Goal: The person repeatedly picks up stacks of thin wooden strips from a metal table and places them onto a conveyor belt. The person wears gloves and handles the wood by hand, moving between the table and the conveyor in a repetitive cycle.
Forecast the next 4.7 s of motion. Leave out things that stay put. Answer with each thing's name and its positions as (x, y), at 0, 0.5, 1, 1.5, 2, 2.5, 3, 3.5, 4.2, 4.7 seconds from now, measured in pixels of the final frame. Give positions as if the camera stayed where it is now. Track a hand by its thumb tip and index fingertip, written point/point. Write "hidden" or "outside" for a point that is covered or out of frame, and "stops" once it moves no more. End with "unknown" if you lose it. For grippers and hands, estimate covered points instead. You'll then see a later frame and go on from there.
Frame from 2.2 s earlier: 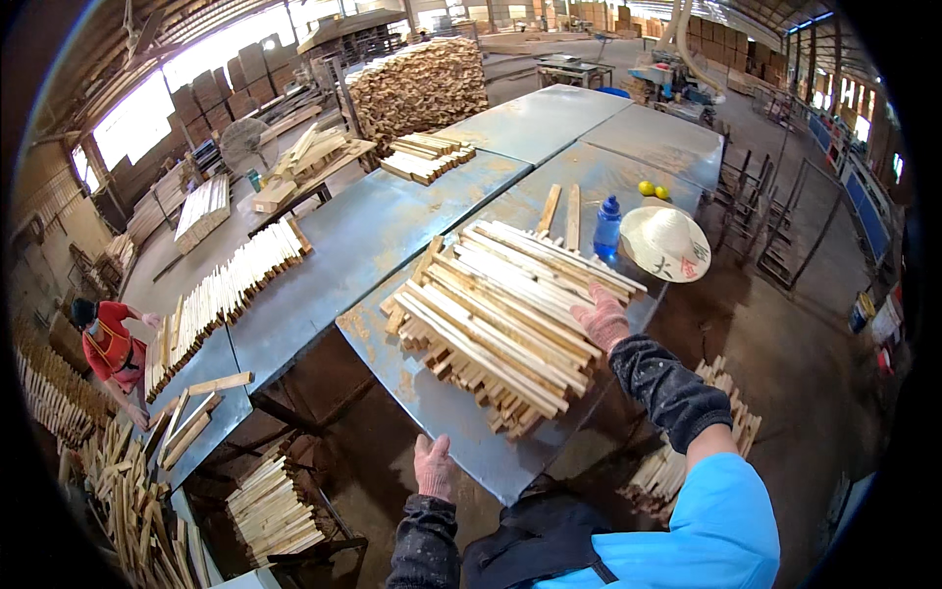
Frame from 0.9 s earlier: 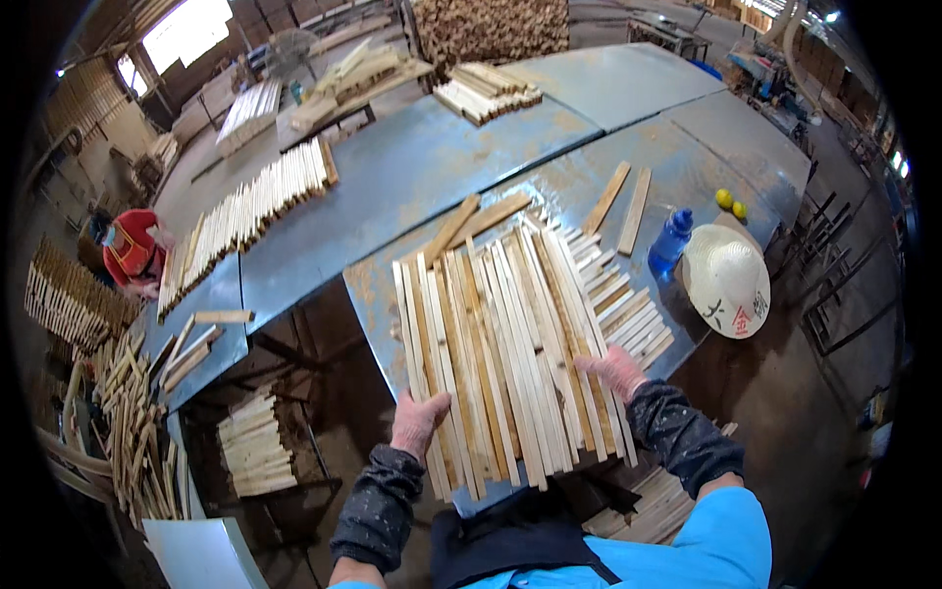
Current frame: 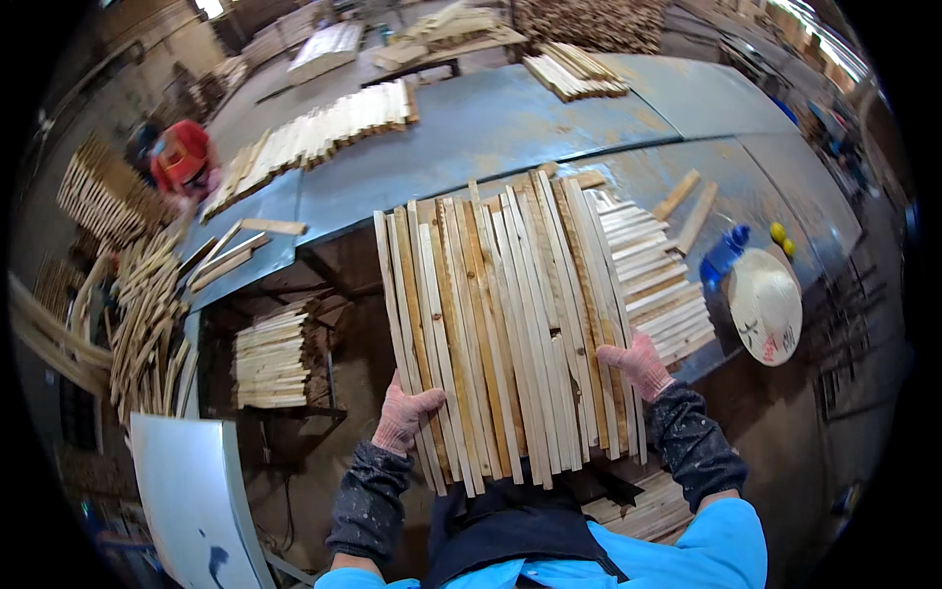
bundle of thin wooden strips: (508, 336) (281, 540) outside outside hidden hidden hidden hidden hidden hidden
bundle of thin wooden strips: (648, 280) (648, 280) (648, 280) (648, 280) (648, 280) (648, 280) (648, 280) (648, 280) (648, 280) (621, 324)
left hand: (442, 393)/(429, 363) (305, 578)/(282, 552) outside outside unknown
right hand: (599, 351)/(602, 327) (366, 506)/(357, 470) (253, 580)/(252, 570) outside/(221, 582) outside outside outside (476, 588)/(474, 584) (606, 471)/(624, 476) (634, 417)/(643, 433)

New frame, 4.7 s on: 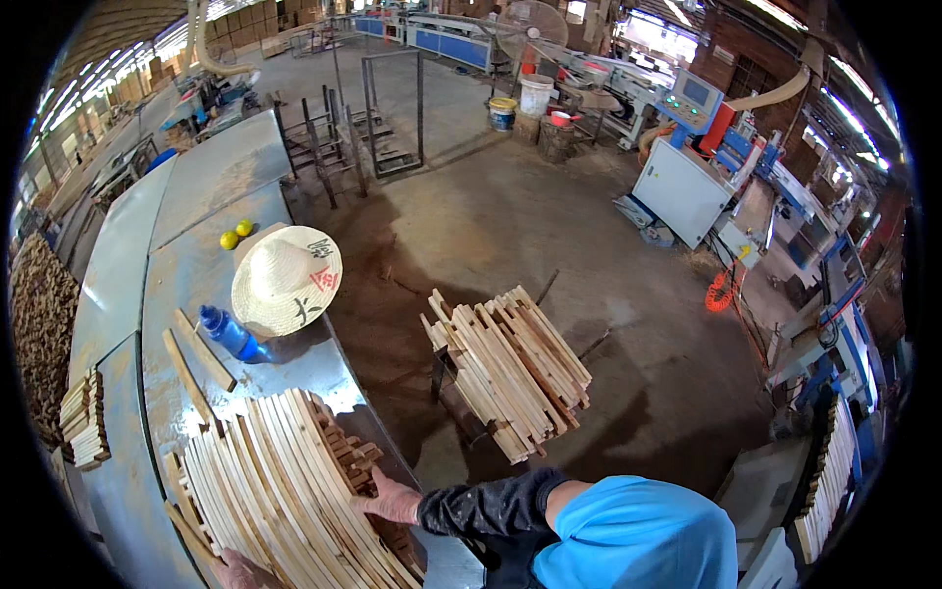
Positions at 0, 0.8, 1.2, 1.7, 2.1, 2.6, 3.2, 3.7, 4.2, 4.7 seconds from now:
bundle of thin wooden strips: (280, 493) (322, 498) (318, 501) (327, 525) outside hidden outside hidden hidden hidden
left hand: (233, 554)/(229, 558) (299, 573)/(283, 575) (303, 574)/(283, 558) outside outside unknown
right hand: (351, 499)/(375, 465) (374, 470)/(380, 465) (376, 477)/(377, 472) (388, 490)/(382, 479) outside/(393, 585) outside unknown

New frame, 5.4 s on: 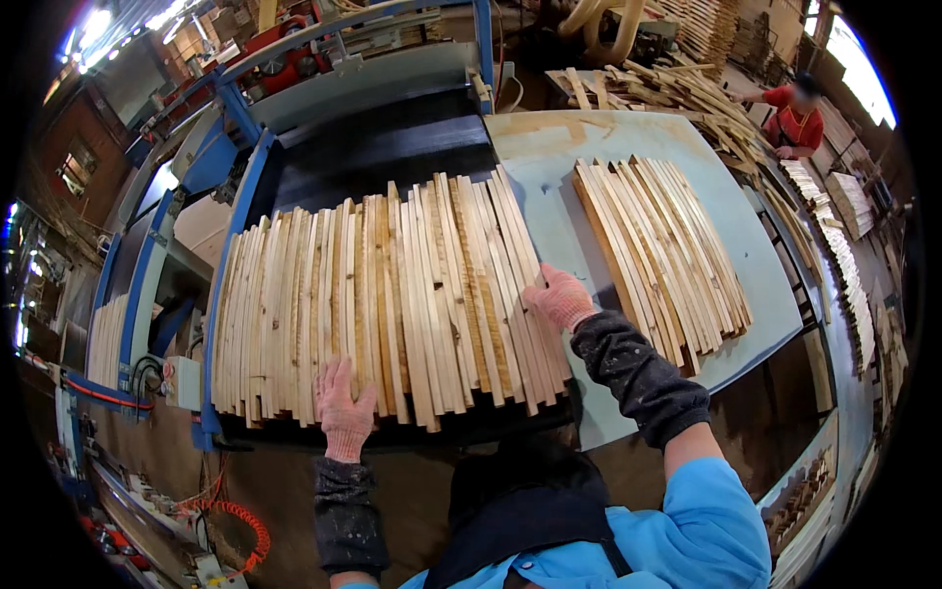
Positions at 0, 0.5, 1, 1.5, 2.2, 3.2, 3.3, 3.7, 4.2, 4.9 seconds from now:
bundle of thin wooden strips: (405, 302) (398, 297) (403, 196) stops
small bunch of thin wooden strips: (515, 287) (508, 300) (471, 302) (471, 302) (471, 302) hidden hidden hidden hidden hidden
left hand: (372, 387)/(347, 360) (367, 388)/(344, 364) (243, 394)/(209, 379) (200, 397)/(168, 388) (379, 510)/(396, 508) (460, 461)/(461, 466) (484, 472)/(481, 474) (559, 464)/(544, 466) (642, 458)/(634, 456) (681, 472)/(671, 467)
right hand: (529, 286)/(544, 273) (541, 278)/(548, 266) (606, 277)/(608, 276) (625, 273)/(628, 239) (546, 350)/(560, 323) (604, 544)/(610, 541) (607, 551)/(605, 556) (643, 557)/(636, 561) (680, 549)/(678, 546) (747, 514)/(745, 506)

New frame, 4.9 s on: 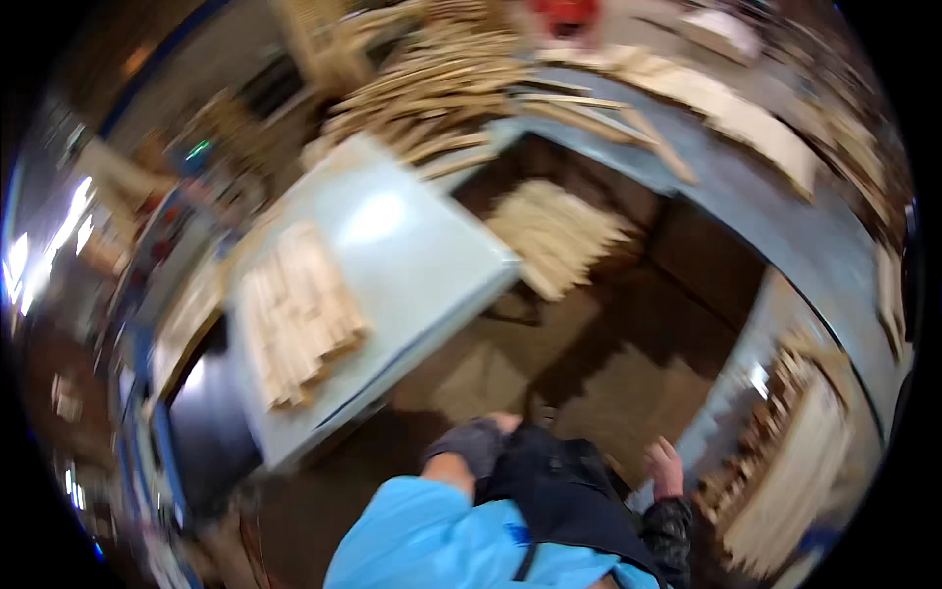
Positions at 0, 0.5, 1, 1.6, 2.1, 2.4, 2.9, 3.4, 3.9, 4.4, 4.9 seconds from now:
bundle of thin wooden strips: (792, 471) (792, 471) (775, 493) (779, 502) (770, 506) (759, 511) (761, 509) (756, 501) (751, 498) (750, 497) outside
left hand: (524, 428)/(517, 425) (594, 453)/(584, 457) (726, 483)/(709, 458) (738, 476)/(726, 468) (742, 469)/(727, 463) (743, 446)/(729, 452) (736, 464)/(731, 461) (732, 475)/(730, 465) (727, 481)/(725, 470) (687, 515)/(695, 482) outside
right hand: (654, 448)/(656, 435) (778, 536)/(783, 535) (795, 537)/(792, 549) (803, 547)/(798, 545) (795, 538)/(782, 544) (776, 554)/(776, 547) (770, 544)/(776, 543) (754, 541)/(770, 530) (746, 549)/(759, 535) (764, 540)/(775, 512) outside/(730, 587)

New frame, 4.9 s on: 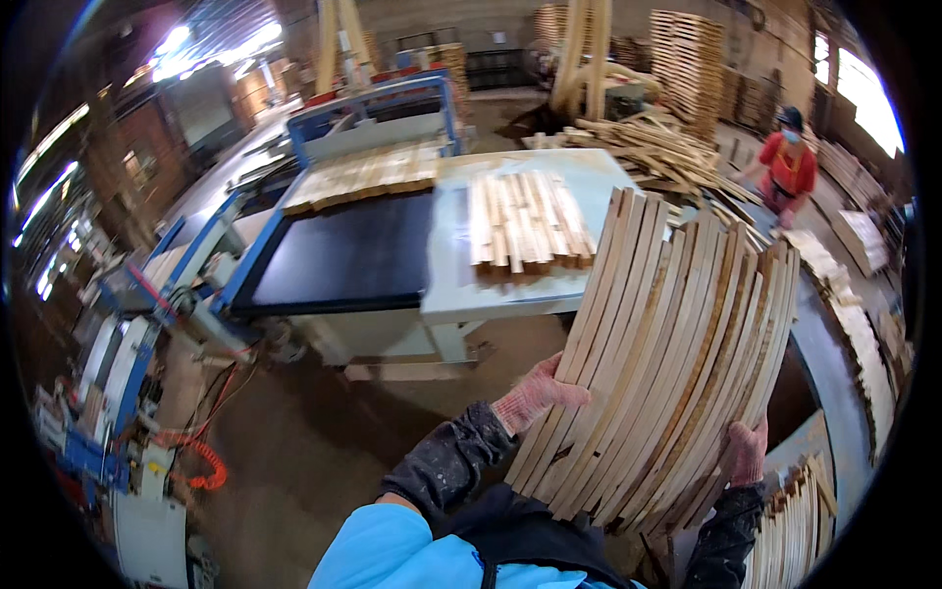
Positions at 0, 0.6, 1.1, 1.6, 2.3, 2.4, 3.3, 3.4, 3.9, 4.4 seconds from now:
bundle of thin wooden strips: (527, 221) (527, 221) (527, 221) (527, 221) (527, 221) (527, 221) (527, 221) (527, 221) (533, 253) (485, 236)
bundle of thin wooden strips: (662, 368) (444, 336) (398, 283) (374, 267) (331, 273) (322, 272) (291, 257) stops
left hand: (586, 398)/(593, 361) (380, 388)/(385, 369) (343, 329)/(348, 316) (325, 292)/(336, 289) (295, 266)/(303, 273) (292, 261)/(295, 270) (323, 268)/(333, 266) (350, 278)/(358, 271) (438, 289)/(439, 274) (448, 287)/(435, 262)
right hand: (735, 424)/(743, 396) (529, 344)/(536, 299) (469, 286)/(483, 261) (427, 262)/(443, 245) (364, 269)/(385, 256) (356, 266)/(374, 253) (342, 248)/(356, 245) (386, 226)/(401, 225) (581, 222)/(597, 233) (538, 231)/(555, 243)

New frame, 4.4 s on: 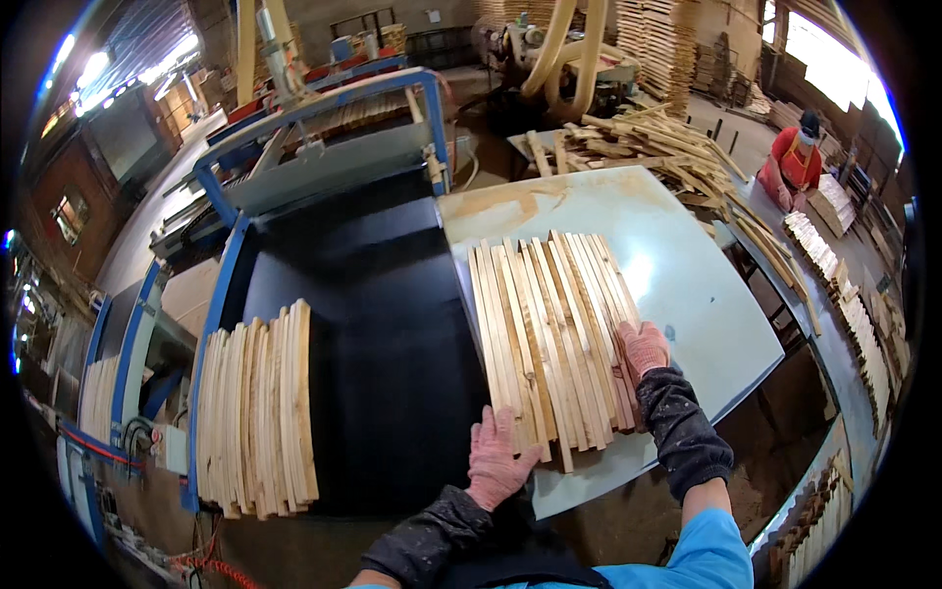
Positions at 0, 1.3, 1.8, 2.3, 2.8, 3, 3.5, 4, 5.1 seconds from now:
bundle of thin wooden strips: (556, 342) (445, 426) hidden hidden hidden hidden hidden hidden hidden
left hand: (540, 450)/(505, 410) (531, 539)/(544, 527) (701, 576)/(703, 562) (762, 548)/(754, 542) (814, 527)/(814, 521) (831, 508)/(838, 491) (837, 498)/(838, 484) (831, 506)/(827, 495) (822, 517)/(818, 514)
right hand: (625, 324)/(641, 333) (557, 556)/(559, 533) outside outside outside outside unknown

